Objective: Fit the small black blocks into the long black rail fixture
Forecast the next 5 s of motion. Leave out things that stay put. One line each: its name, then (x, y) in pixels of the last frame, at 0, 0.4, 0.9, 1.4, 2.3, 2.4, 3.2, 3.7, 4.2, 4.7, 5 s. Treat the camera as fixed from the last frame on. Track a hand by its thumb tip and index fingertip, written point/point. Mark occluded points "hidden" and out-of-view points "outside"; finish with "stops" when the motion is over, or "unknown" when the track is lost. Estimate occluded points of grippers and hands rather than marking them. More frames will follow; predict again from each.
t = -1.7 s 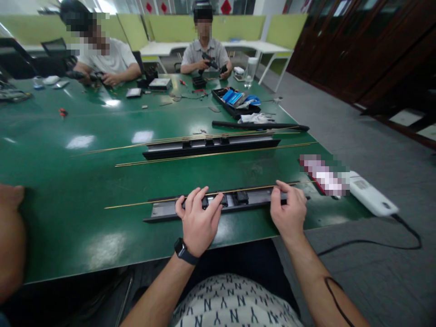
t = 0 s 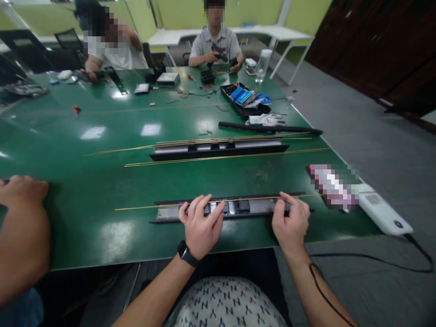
long black rail with small black blocks: (232, 210) (229, 209) (230, 210) (232, 214) (232, 218) stops
left hand: (220, 213)/(224, 204) (220, 214)/(224, 204) (220, 214)/(225, 204) (221, 217)/(224, 207) (222, 224)/(225, 213) (222, 224)/(225, 213) (220, 222)/(219, 211) (219, 222)/(213, 212) stops
right hand: (280, 202)/(280, 194) (280, 201)/(279, 194) (279, 201)/(279, 193) (282, 209)/(279, 196) (284, 214)/(281, 201) (284, 214)/(281, 201) (284, 208)/(286, 199) stops

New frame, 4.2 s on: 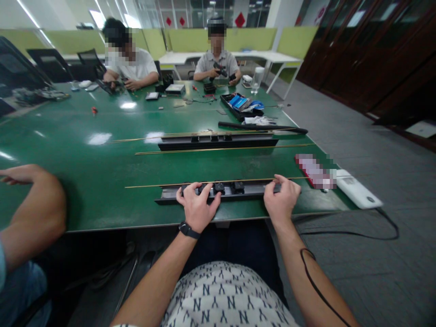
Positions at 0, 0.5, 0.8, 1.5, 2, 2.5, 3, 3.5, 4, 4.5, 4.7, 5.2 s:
long black rail with small black blocks: (228, 192) (228, 192) (228, 192) (228, 192) (228, 192) (229, 192) (228, 192) (228, 191) (228, 192) (228, 187) (228, 180) (227, 162)
long thin brass rod: (227, 182) (224, 182) (221, 182) (214, 182) (209, 182) (206, 183) (200, 184) (199, 183) (196, 184) (196, 179) (199, 170) (201, 156)
left hand: (217, 192)/(211, 184) (217, 193)/(214, 186) (217, 192)/(213, 186) (217, 192)/(213, 185) (216, 193)/(213, 185) (216, 193)/(213, 186) (216, 193)/(214, 186) (216, 193)/(214, 185) (216, 192)/(213, 186) (216, 187)/(214, 181) (217, 179)/(215, 173) (219, 160)/(217, 156)
right hand: (273, 184)/(274, 176) (269, 184)/(269, 178) (271, 184)/(273, 176) (268, 184)/(269, 176) (269, 184)/(272, 176) (269, 185)/(269, 178) (266, 185)/(265, 178) (267, 185)/(266, 178) (266, 185)/(266, 178) (268, 178)/(267, 173) (268, 171)/(266, 167) (264, 148)/(260, 150)

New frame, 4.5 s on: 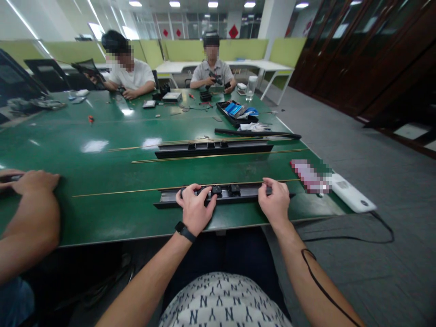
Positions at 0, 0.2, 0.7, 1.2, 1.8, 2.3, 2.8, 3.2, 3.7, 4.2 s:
long black rail with small black blocks: (225, 194) (225, 187) (224, 168) stops
long thin brass rod: (193, 186) (196, 177) (198, 163) (195, 162) (193, 163) (191, 162) (188, 162) (186, 162) (185, 162) (182, 162)
left hand: (213, 195)/(211, 188) (214, 186)/(212, 180) (216, 167)/(214, 163) stops
right hand: (265, 185)/(263, 179) (264, 177)/(262, 173) (260, 154)/(256, 156) (259, 153)/(257, 153) (261, 152)/(259, 153) (259, 152)/(257, 153) (256, 152)/(254, 153) (254, 153)/(252, 153) stops

